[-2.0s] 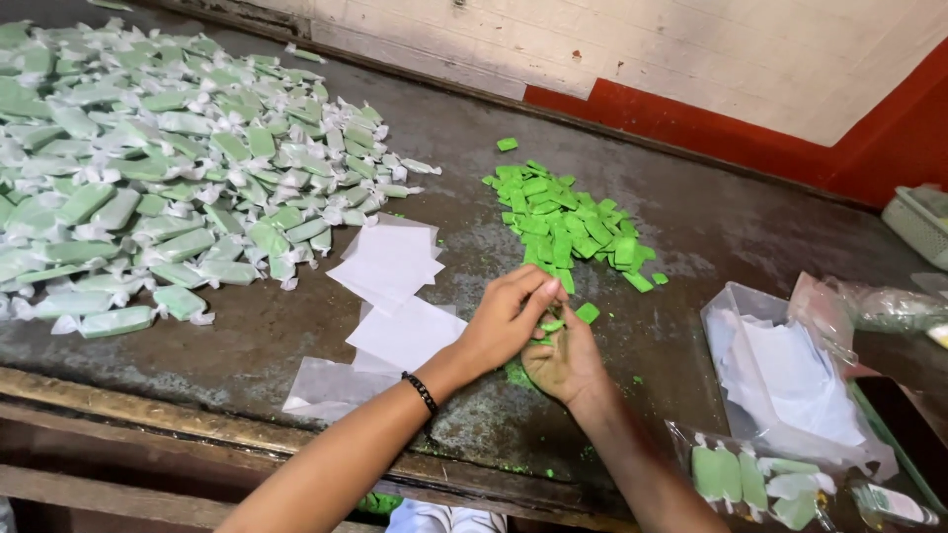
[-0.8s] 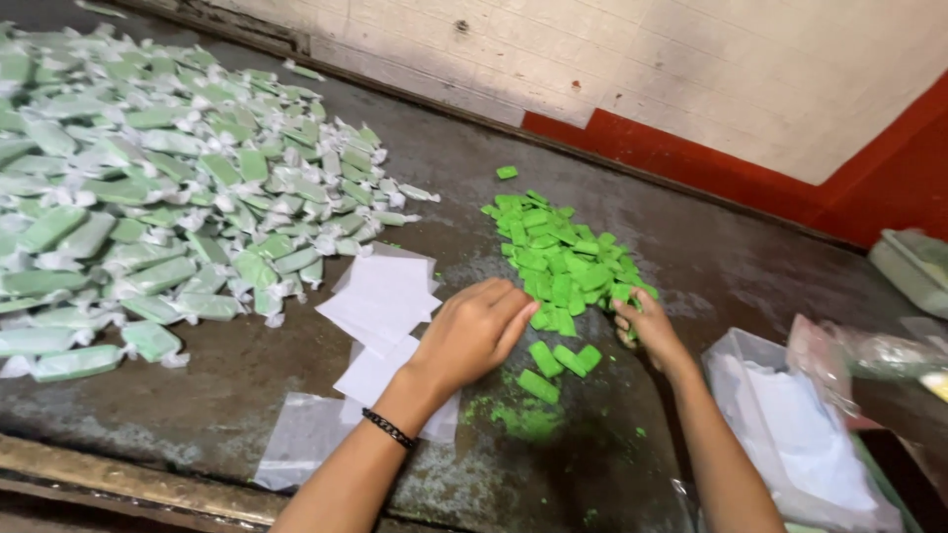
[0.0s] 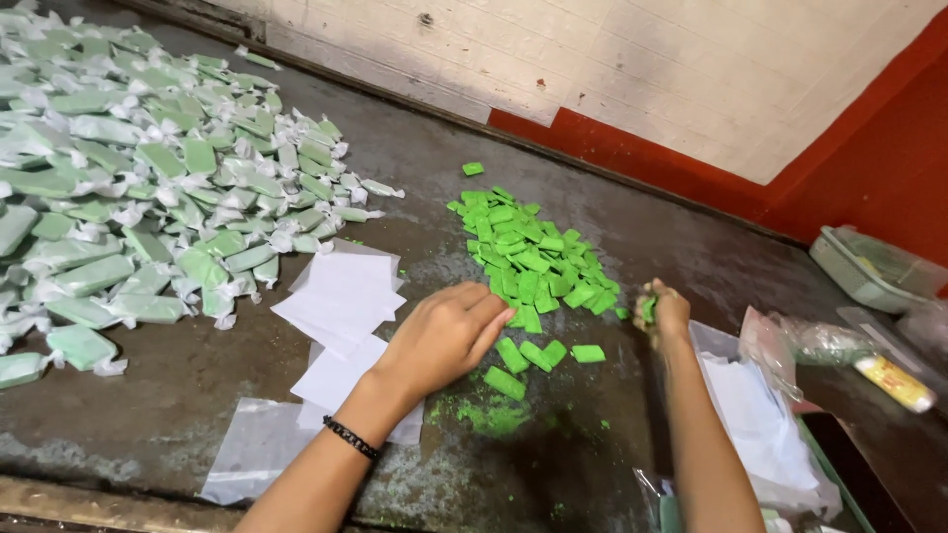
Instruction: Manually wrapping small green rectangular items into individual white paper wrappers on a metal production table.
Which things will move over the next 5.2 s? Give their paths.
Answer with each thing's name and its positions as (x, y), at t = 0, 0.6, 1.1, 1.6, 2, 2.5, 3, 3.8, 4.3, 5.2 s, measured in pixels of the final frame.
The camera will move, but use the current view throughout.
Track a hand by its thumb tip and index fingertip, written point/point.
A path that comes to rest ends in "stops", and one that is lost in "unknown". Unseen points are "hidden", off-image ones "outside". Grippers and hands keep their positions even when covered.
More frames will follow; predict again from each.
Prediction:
handful of green candy scraps: (647, 309) (651, 390) hidden hidden hidden hidden hidden hidden hidden hidden
green rectangular candy: (505, 383) (505, 383) (505, 383) (505, 383) (505, 383) (505, 383) (505, 383) (495, 358) (488, 342) (487, 330)
translucent white paper wrapper: (259, 449) (259, 449) (259, 449) (259, 449) (316, 436) (469, 335) (483, 321) (483, 341) (474, 346) (488, 341)
left hand: (509, 315)/(498, 321) (508, 309)/(495, 313) (506, 311)/(507, 307) (300, 191)/(329, 193) (245, 191)/(292, 193) (473, 324)/(468, 316) (472, 328)/(472, 318) (479, 337)/(473, 331) (481, 323)/(475, 341) (486, 341)/(482, 296)
right hand: (654, 283)/(644, 290) (629, 363)/(612, 361) unknown

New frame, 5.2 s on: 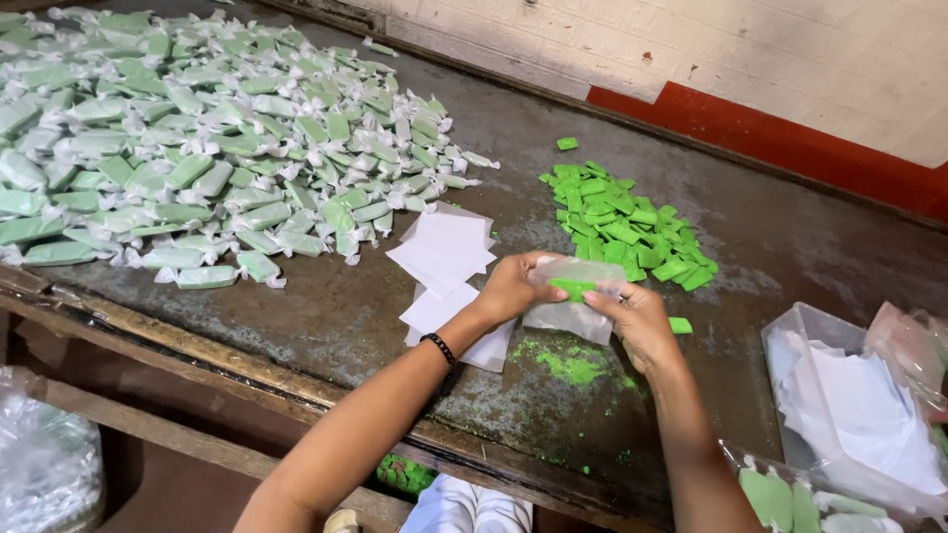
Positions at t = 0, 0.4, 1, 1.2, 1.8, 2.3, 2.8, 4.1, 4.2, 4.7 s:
green rectangular candy: (573, 289) (591, 281) (570, 296) (572, 295) (574, 300) (590, 282) (595, 282) hidden hidden hidden
green rectangular candy: (591, 317) (591, 317) (591, 317) (591, 317) (591, 317) (591, 317) (591, 317) (592, 308) (594, 299) (534, 327)
translucent white paper wrapper: (573, 301) (595, 286) (571, 281) (573, 289) (574, 300) (586, 282) (595, 282) hidden hidden hidden
translucent white paper wrapper: hidden hidden hidden hidden hidden (451, 316) (451, 316) (478, 329) (478, 333) (543, 336)
left hand: (572, 300)/(570, 260) (569, 300)/(585, 254) (583, 289)/(576, 236) (575, 288)/(576, 271) (577, 317)/(578, 297) (576, 286)/(581, 263) (574, 272)/(568, 284) (480, 328)/(483, 301) (487, 319)/(488, 300) (540, 293)/(548, 283)
right hand: (587, 296)/(592, 288) (607, 291)/(608, 282) (587, 293)/(589, 272) (595, 286)/(592, 264) (591, 300)/(588, 287) (612, 282)/(613, 284) (625, 276)/(630, 280) (591, 327)/(596, 310) (593, 314)/(599, 307) (544, 331)/(549, 323)

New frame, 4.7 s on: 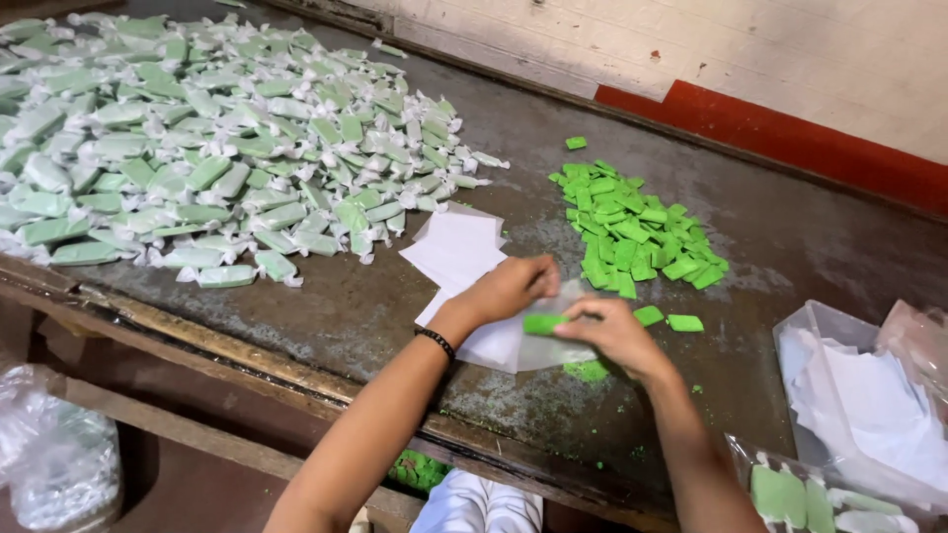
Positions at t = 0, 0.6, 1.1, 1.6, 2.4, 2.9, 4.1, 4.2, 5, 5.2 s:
green rectangular candy: (544, 323) (581, 280) (587, 277) (596, 274) (582, 278) (590, 289) (599, 284) (600, 284) hidden hidden
translucent white paper wrapper: (552, 332) (577, 286) (581, 282) (597, 275) (586, 263) (598, 279) (597, 284) (599, 285) hidden hidden
left hand: (549, 289)/(557, 279) (575, 280)/(571, 233) (576, 274)/(576, 260) (560, 246)/(569, 236) (580, 267)/(556, 225) (586, 279)/(586, 263) (581, 298)/(588, 276) (581, 294)/(587, 283) (455, 251)/(433, 224) (491, 323)/(491, 278)
right hand: (554, 327)/(559, 319) (589, 289)/(629, 240) (600, 282)/(602, 286) (611, 282)/(619, 275) (599, 294)/(625, 248) (610, 275)/(634, 268) (620, 281)/(625, 284) (623, 280)/(632, 285) (627, 280)/(627, 274) (614, 324)/(628, 303)

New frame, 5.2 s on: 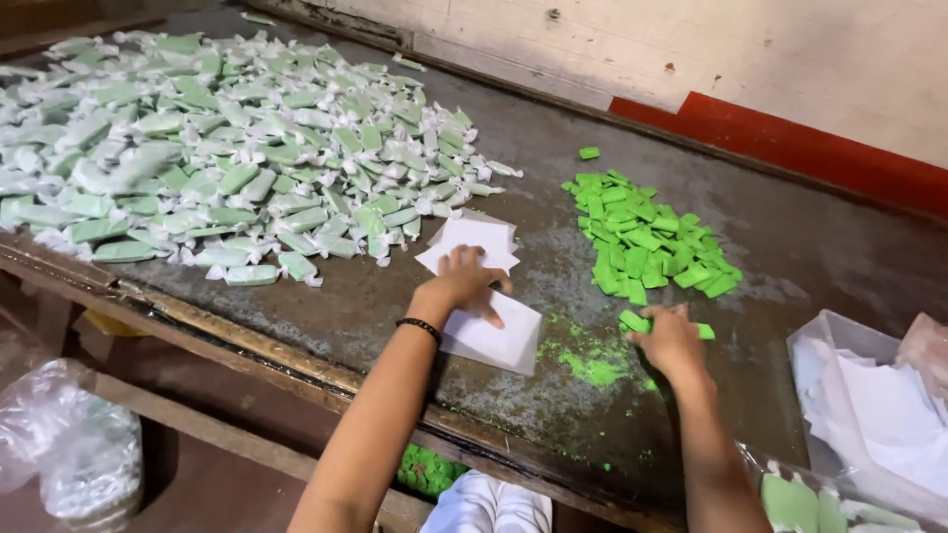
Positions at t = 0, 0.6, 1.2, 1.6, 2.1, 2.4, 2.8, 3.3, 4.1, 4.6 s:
green rectangular candy: (634, 321) (599, 284) (579, 294) (581, 289) (585, 291) (587, 293) (585, 294) (581, 289) (580, 293) (595, 291)
translucent white paper wrapper: (495, 333) (535, 305) (562, 291) (579, 282) (573, 292) (573, 292) (578, 293) (586, 286) (608, 289) (609, 290)
left hand: (503, 329)/(504, 285) (547, 280)/(544, 280) (569, 293)/(565, 251) (572, 286)/(573, 246) (571, 290)/(572, 258) (579, 291)/(580, 260) (580, 291)/(576, 260) (573, 283)/(571, 253) (571, 271)/(569, 274) (519, 259)/(524, 223)
right hand: (626, 333)/(640, 312) (605, 303)/(613, 287) (585, 299)/(626, 255) (586, 291)/(595, 285) (586, 293)/(597, 295) (596, 303)/(601, 289) (588, 302)/(598, 295) (590, 294)/(597, 286) (593, 305)/(591, 292) (607, 300)/(610, 290)

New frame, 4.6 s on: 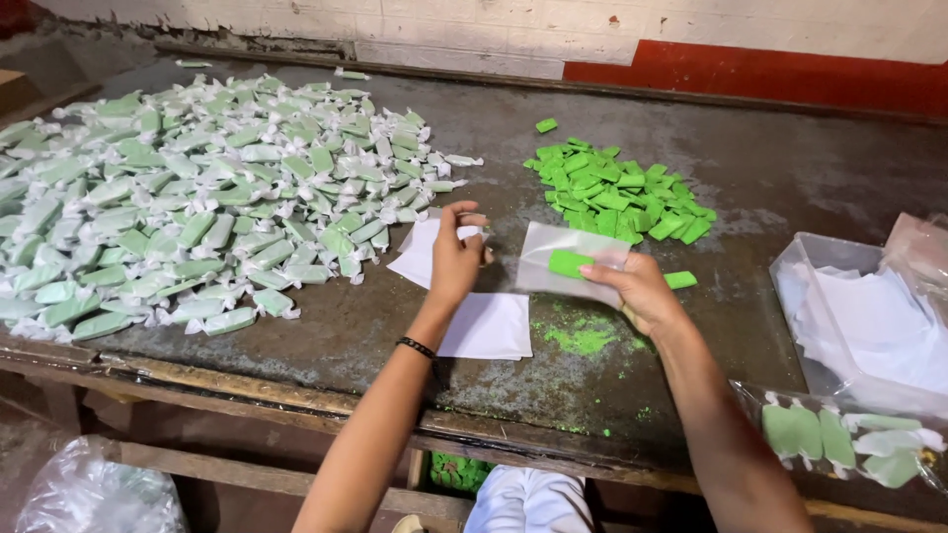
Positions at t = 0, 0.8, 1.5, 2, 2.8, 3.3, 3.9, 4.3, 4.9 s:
green rectangular candy: (570, 264) (571, 264) (556, 280) (569, 267) (581, 282) hidden hidden hidden hidden
green rectangular candy: (680, 280) (680, 280) (680, 280) (680, 280) (680, 280) (661, 272) (639, 263) (623, 257) (557, 265)
translucent white paper wrapper: (570, 264) (573, 264) (558, 267) (575, 265) (581, 282) hidden hidden hidden hidden
translucent white paper wrapper: hidden hidden hidden hidden (438, 249) (438, 249) (438, 249) (434, 230) (472, 276)
left hand: (488, 249)/(485, 211) (554, 291)/(556, 234) (556, 277)/(543, 232) (556, 277)/(557, 265) (564, 298)/(550, 293) (405, 215)/(392, 205) (426, 243)/(394, 236) (421, 208)/(409, 204) (452, 244)/(447, 243)
right hand: (584, 270)/(585, 259) (581, 268)/(581, 255) (567, 278)/(584, 223) (571, 274)/(577, 262) (588, 263)/(604, 260) (639, 252)/(648, 244) (649, 259)/(646, 262) (604, 253)/(613, 242) (577, 261)/(579, 263)

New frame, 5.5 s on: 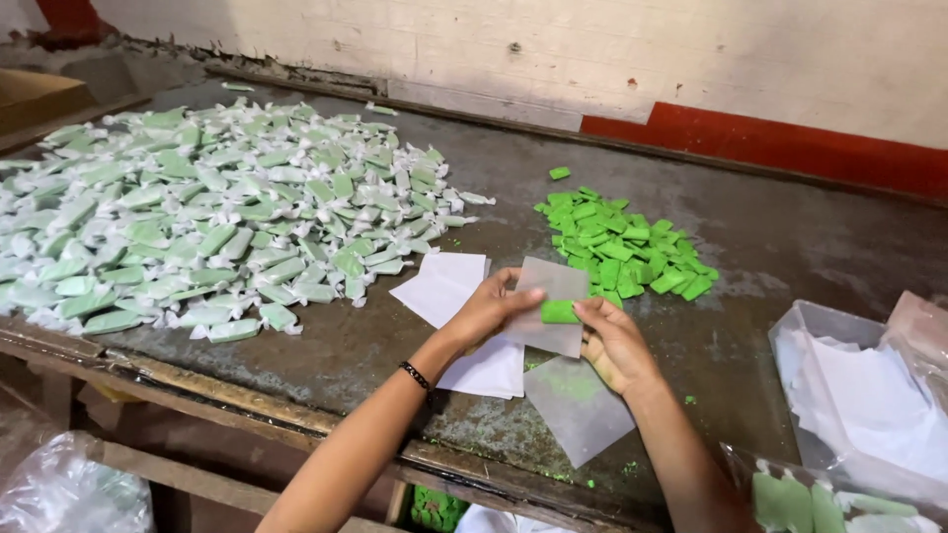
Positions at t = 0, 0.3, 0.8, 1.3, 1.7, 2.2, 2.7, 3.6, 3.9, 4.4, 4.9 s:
green rectangular candy: (560, 311) (561, 314) (563, 307) (565, 306) (585, 297) (578, 303) (561, 319) (574, 315) (579, 316) (478, 79) hidden
translucent white paper wrapper: (548, 305) (566, 318) (567, 309) (566, 310) (593, 306) (581, 300) (561, 310) (573, 315) (578, 316) (476, 80) hidden
translucent white paper wrapper: (581, 407) (581, 407) (581, 407) (581, 407) (581, 407) (581, 407) (581, 407) (581, 407) (581, 407) (581, 407) (551, 338)
left hand: (543, 291)/(536, 278) (555, 304)/(550, 294) (549, 300)/(548, 292) (553, 301)/(550, 290) (537, 315)/(564, 255) (539, 316)/(554, 260) (558, 314)/(539, 309) (560, 335)/(568, 302) (563, 317)/(544, 338) (494, 250)/(485, 243) (534, 319)/(526, 308)
right hand: (577, 306)/(580, 307) (572, 312)/(603, 277) (573, 311)/(576, 314) (574, 311)/(579, 311) (592, 304)/(599, 302) (585, 311)/(590, 308) (570, 329)/(595, 275) (599, 313)/(592, 306) (605, 300)/(612, 305) (587, 345)/(586, 323) (614, 328)/(619, 313)

